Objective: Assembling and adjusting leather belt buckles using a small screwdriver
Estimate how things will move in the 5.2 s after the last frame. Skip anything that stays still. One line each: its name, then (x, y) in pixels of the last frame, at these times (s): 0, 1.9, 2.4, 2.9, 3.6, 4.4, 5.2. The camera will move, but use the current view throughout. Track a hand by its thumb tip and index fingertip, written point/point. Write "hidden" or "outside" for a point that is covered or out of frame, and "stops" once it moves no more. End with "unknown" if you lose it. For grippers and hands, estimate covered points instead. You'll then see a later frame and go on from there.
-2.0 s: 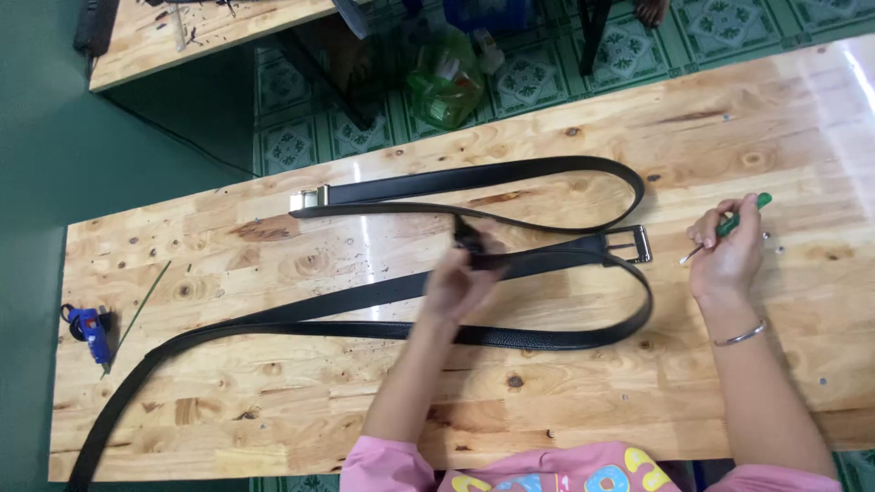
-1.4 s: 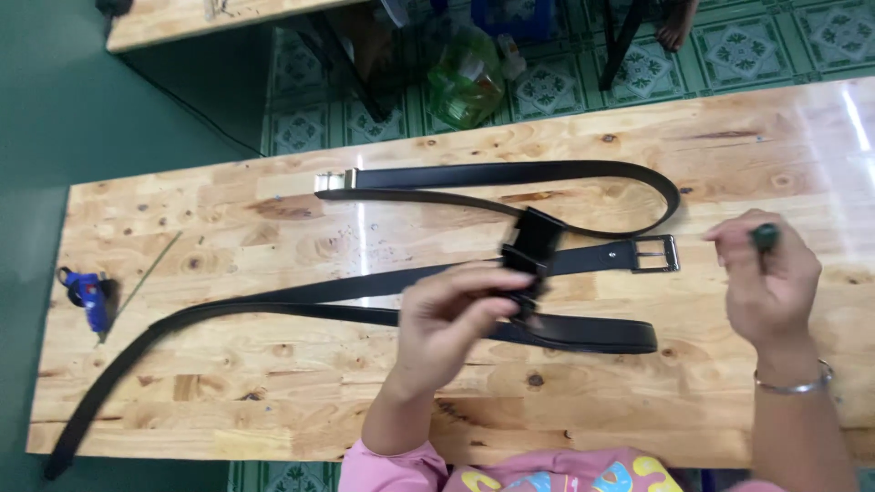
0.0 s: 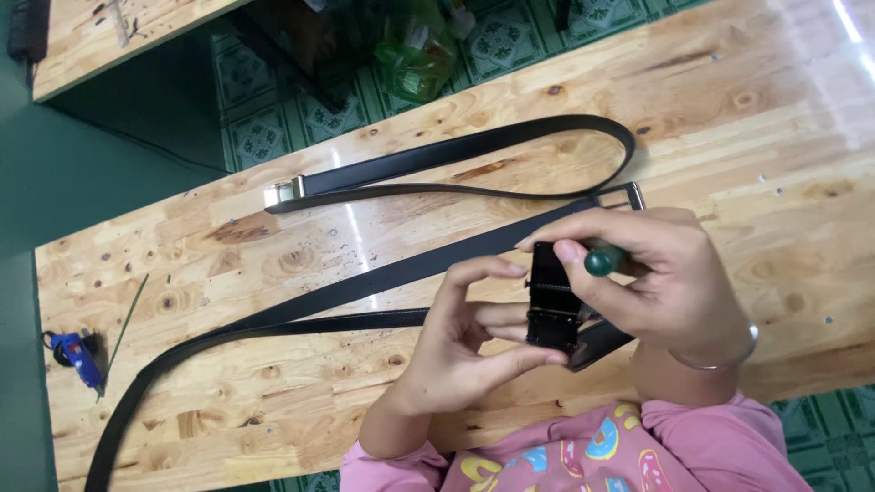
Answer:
black leather belt with dark ratchet buckle: (526, 321) (532, 326) (526, 324) (526, 324) (531, 349) (649, 459) (518, 450)
small green-handled screwdriver: (603, 260) hidden (824, 170) stops
left hand: (555, 364)/(514, 279) outside unknown
right hand: (558, 253)/(538, 239) (753, 163)/(757, 174) unknown

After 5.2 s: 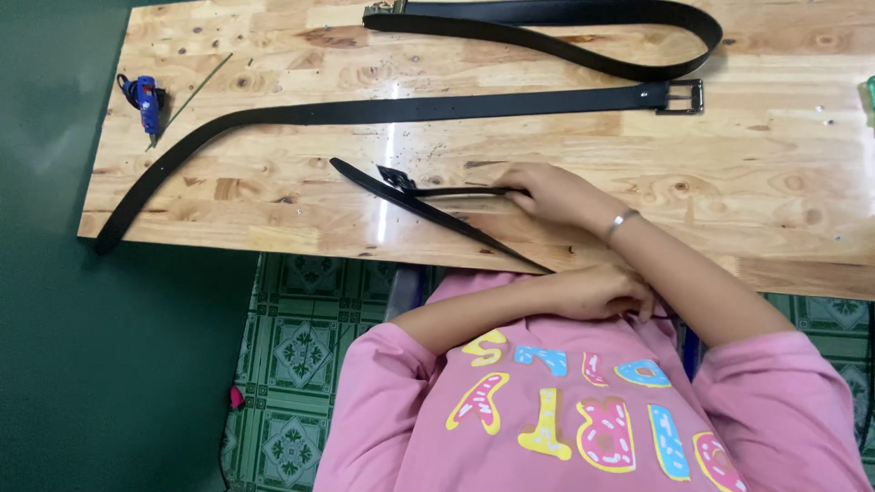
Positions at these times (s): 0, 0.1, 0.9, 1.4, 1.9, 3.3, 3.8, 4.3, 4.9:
black leather belt with dark ratchet buckle: (526, 260) (525, 257) (639, 159) (567, 173) (565, 168) (574, 174) (546, 194) (557, 201) (560, 200)
left hand: (643, 310)/(652, 319) (643, 308)/(650, 311) (456, 217)/(458, 179) (444, 219)/(449, 190) (419, 200)/(432, 187) (423, 219)/(424, 209) (395, 210)/(398, 201) (399, 199)/(404, 195) (399, 199)/(404, 193)
right hand: (506, 196)/(494, 190) (487, 205)/(479, 191) (561, 175)/(538, 167) (472, 206)/(476, 194) (484, 198)/(485, 186) (491, 197)/(489, 185) (603, 207)/(600, 194) (684, 224)/(677, 197) (695, 212)/(692, 201)

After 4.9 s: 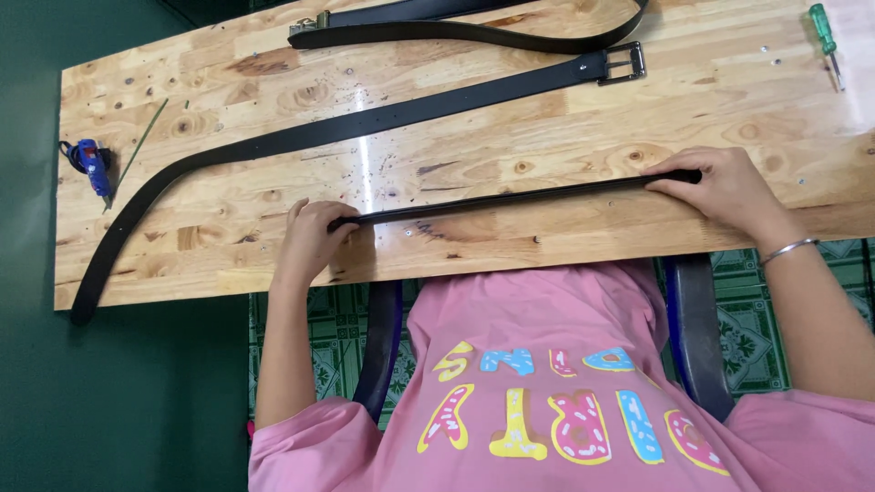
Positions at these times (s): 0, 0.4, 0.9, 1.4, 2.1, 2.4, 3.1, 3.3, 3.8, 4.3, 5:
black leather belt with dark ratchet buckle: (513, 198) (505, 201) (522, 187) (535, 188) (518, 187) (514, 186) (512, 181) (511, 182) (510, 177) (516, 171) (503, 176)
left hand: (353, 225)/(357, 218) (459, 220)/(448, 180) (500, 194)/(504, 184) (520, 187)/(510, 189) (496, 176)/(496, 186) (492, 173)/(493, 184) (488, 169)/(488, 181) (483, 171)/(485, 181) (480, 168)/(483, 179) (494, 161)/(492, 171) (382, 221)/(380, 168)
right hand: (650, 186)/(645, 175) (649, 189)/(644, 176) (651, 191)/(644, 177) (667, 177)/(655, 173) (642, 156)/(673, 172) (651, 138)/(651, 173) (663, 126)/(655, 153) (659, 116)/(652, 167) (664, 135)/(650, 142) (667, 116)/(679, 142) (649, 132)/(654, 167)

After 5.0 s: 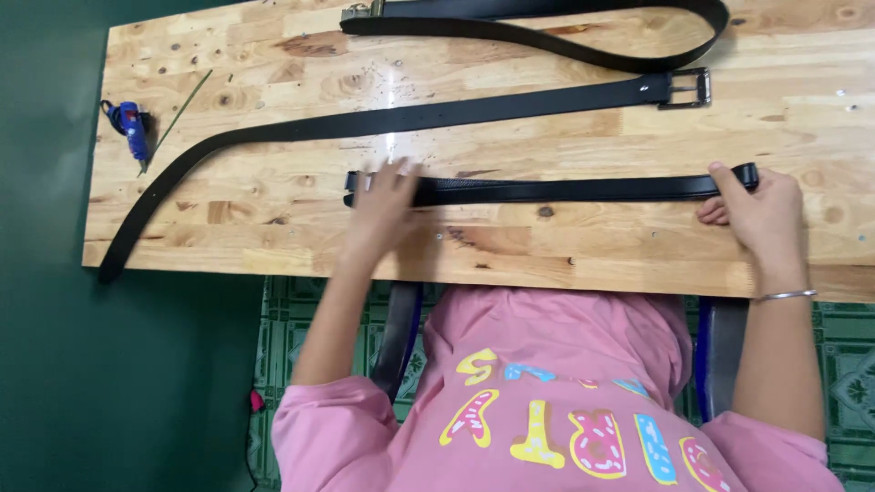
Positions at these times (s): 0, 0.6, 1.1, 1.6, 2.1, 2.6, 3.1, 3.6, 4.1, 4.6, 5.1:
left hand: (418, 220)/(423, 167) (383, 209)/(388, 170) (386, 212)/(387, 186) (388, 209)/(386, 188) (391, 194)/(385, 187) (389, 200)/(398, 176) (374, 201)/(386, 166) (544, 210)/(543, 176) (573, 200)/(577, 180) (571, 200)/(576, 178) (515, 201)/(523, 182)
right hand: (712, 162)/(711, 199) (712, 162)/(710, 197) (712, 162)/(710, 197) (712, 163)/(712, 194) (711, 164)/(712, 193) (713, 164)/(714, 194) (709, 163)/(711, 194) (709, 165)/(710, 197) (708, 164)/(709, 199) (635, 184)/(648, 161) (583, 198)/(579, 189)

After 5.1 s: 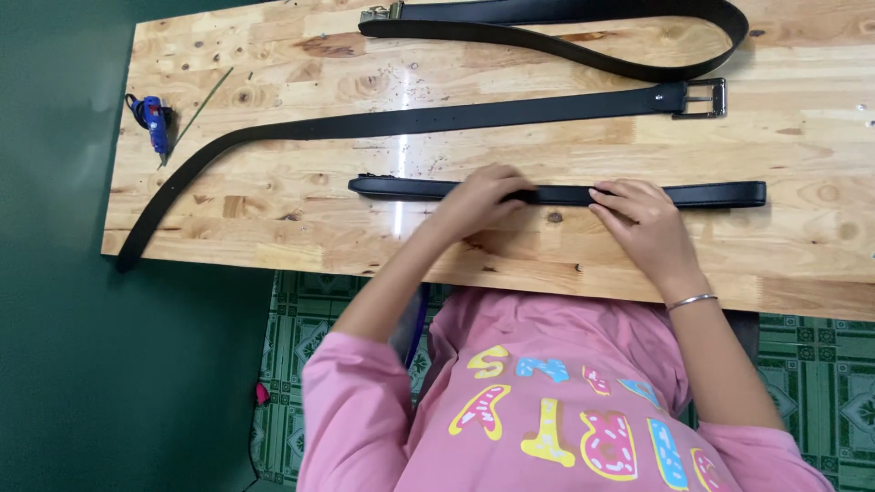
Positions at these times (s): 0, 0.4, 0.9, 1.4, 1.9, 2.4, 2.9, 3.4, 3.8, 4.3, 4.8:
left hand: (525, 205)/(533, 187) (435, 202)/(442, 185) (401, 197)/(408, 182) (398, 197)/(407, 182) (398, 195)/(410, 185) (415, 194)/(420, 185) (412, 196)/(417, 191) (419, 189)/(419, 191) (419, 184)/(419, 189) (469, 226)/(454, 188) (468, 221)/(455, 188)
right hand: (593, 205)/(589, 196) (594, 205)/(590, 198) (597, 209)/(592, 200) (597, 211)/(592, 204) (597, 211)/(592, 203) (597, 211)/(594, 203) (597, 210)/(594, 203) (599, 212)/(595, 205) (598, 211)/(594, 204) (597, 209)/(594, 202) (511, 257)/(550, 190)

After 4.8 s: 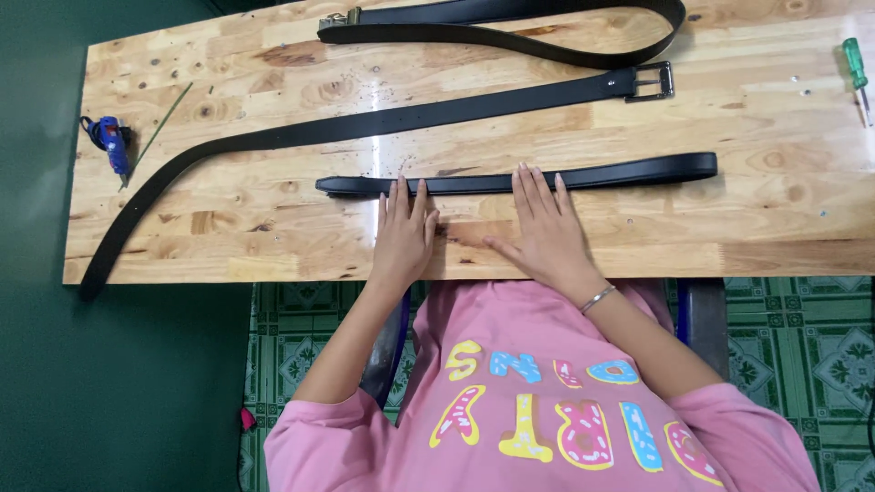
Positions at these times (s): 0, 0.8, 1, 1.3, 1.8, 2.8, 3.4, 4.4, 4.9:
black leather belt with dark ratchet buckle: (509, 183) (521, 181) (522, 181) (531, 185) stops
small green-handled screwdriver: (859, 78) (859, 78) (859, 78) (857, 88) outside (664, 45) (662, 45) (659, 32) (660, 35)
left hand: (439, 214)/(424, 182) (429, 202)/(422, 179) (446, 179)/(443, 159) (547, 139)/(552, 124) (598, 96)/(606, 68) (594, 94)/(608, 58) stops
right hand: (483, 244)/(514, 176) (635, 195)/(687, 141) (728, 109)/(764, 76) (852, 88)/(862, 87) (719, 15)/outside (662, 61)/(686, 25) (657, 65)/(686, 25) (668, 45)/(684, 23) (678, 44)/(685, 29)

